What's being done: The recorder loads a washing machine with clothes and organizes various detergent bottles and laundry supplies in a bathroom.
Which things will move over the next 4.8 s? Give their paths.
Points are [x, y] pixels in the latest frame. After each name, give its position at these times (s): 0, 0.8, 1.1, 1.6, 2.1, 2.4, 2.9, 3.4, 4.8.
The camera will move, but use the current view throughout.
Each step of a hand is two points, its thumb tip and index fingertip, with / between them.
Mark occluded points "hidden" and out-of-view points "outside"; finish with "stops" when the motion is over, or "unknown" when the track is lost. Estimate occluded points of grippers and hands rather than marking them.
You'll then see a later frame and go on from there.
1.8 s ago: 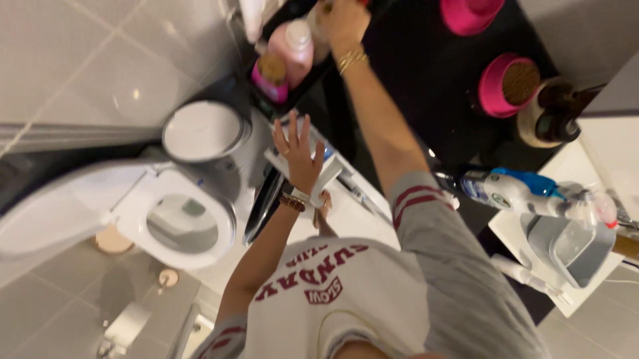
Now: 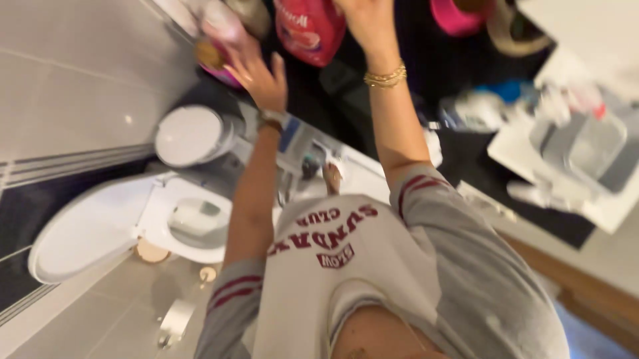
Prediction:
red detergent bottle: [310, 28] [336, 117] [347, 97] [343, 107] [342, 114] [340, 111] [343, 110] [340, 111] [279, 158]
translucent white bottle cap: hidden [323, 89] [345, 69] [321, 72] [333, 84] [318, 77] [324, 78] hidden [223, 162]
left hand: [278, 56]/[251, 42] [332, 50]/[333, 74] [348, 77]/[330, 46] [350, 69]/[324, 63] [344, 108]/[323, 54] [347, 72]/[313, 58] [344, 92]/[322, 71] unknown
right hand: outside [320, 129]/[329, 95] [332, 103]/[350, 77] [325, 116]/[338, 87] [327, 120]/[340, 94] [325, 124]/[340, 98] [327, 122]/[343, 97] [330, 126]/[346, 100] [263, 159]/[274, 139]

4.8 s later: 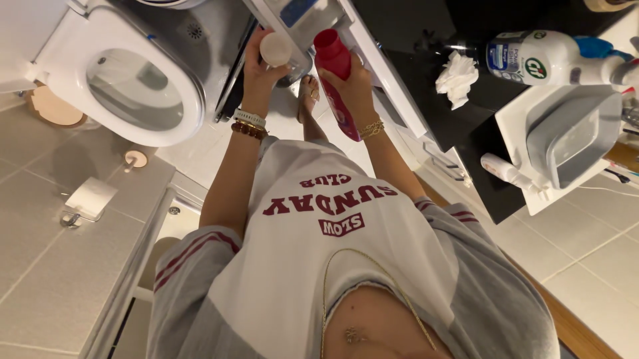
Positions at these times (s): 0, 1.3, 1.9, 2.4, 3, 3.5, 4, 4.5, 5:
red detergent bottle: [337, 80] [335, 69] [342, 77] [348, 66] [394, 33] [393, 36] [385, 41] [377, 45] [385, 43]
translucent white bottle cap: [276, 50] [281, 43] [306, 1] [329, 2] outside outside outside outside outside
washing machine detergent drawer: [303, 17] [303, 17] [323, 8] hidden hidden hidden hidden hidden hidden
left hand: [288, 68]/[266, 32] [292, 62]/[273, 24] [313, 20]/outside [327, 20]/outside [402, 10]/outside outside outside outside outside
right hand: [321, 72]/[342, 55] [320, 63]/[341, 48] [332, 85]/[353, 67] [336, 81]/[359, 54] [367, 33]/outside [384, 29]/outside [373, 46]/[399, 4] [364, 44]/[391, 1] [361, 45]/[387, 6]

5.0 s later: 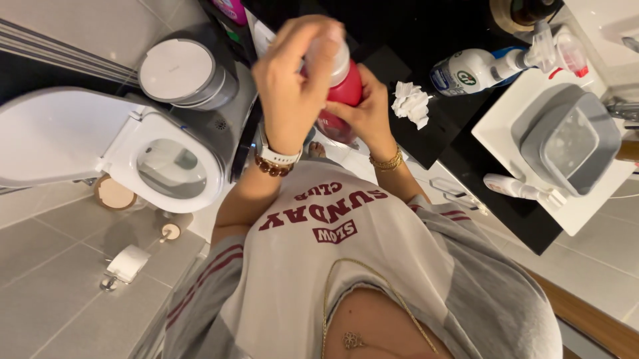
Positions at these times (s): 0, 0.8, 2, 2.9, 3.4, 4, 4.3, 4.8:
red detergent bottle: [339, 102] [342, 109] [338, 103] [345, 100] [344, 86] [349, 85] [351, 86] [352, 122]
translucent white bottle cap: [332, 58] hidden [332, 86] [373, 28] [369, 24] [362, 54] hidden hidden
left hand: [333, 20]/[323, 29] [376, 37]/[339, 56] [365, 71]/[344, 69] [401, 40]/[397, 20] [394, 6]/[385, 30] [411, 9]/[356, 33] outside/[353, 30] [352, 108]/[326, 113]
right hand: [320, 108]/[334, 76] [326, 107]/[341, 79] [321, 113]/[336, 73] [351, 87]/[357, 63] [345, 78]/[356, 51] [336, 81]/[350, 54] [331, 89]/[345, 58] [326, 133]/[331, 105]

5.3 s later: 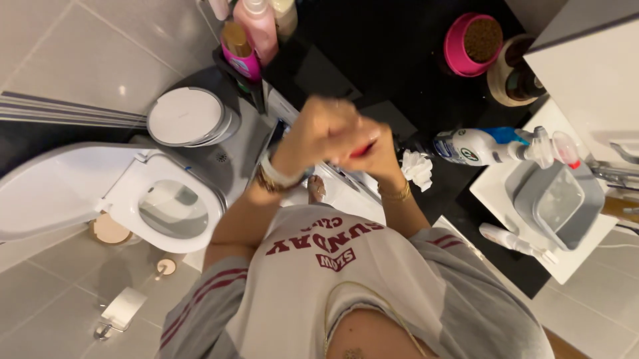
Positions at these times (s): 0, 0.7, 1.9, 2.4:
red detergent bottle: [359, 151] outside outside outside
left hand: [364, 124]/[345, 131] outside outside [320, 6]/outside
right hand: [336, 153]/[343, 133] outside outside outside

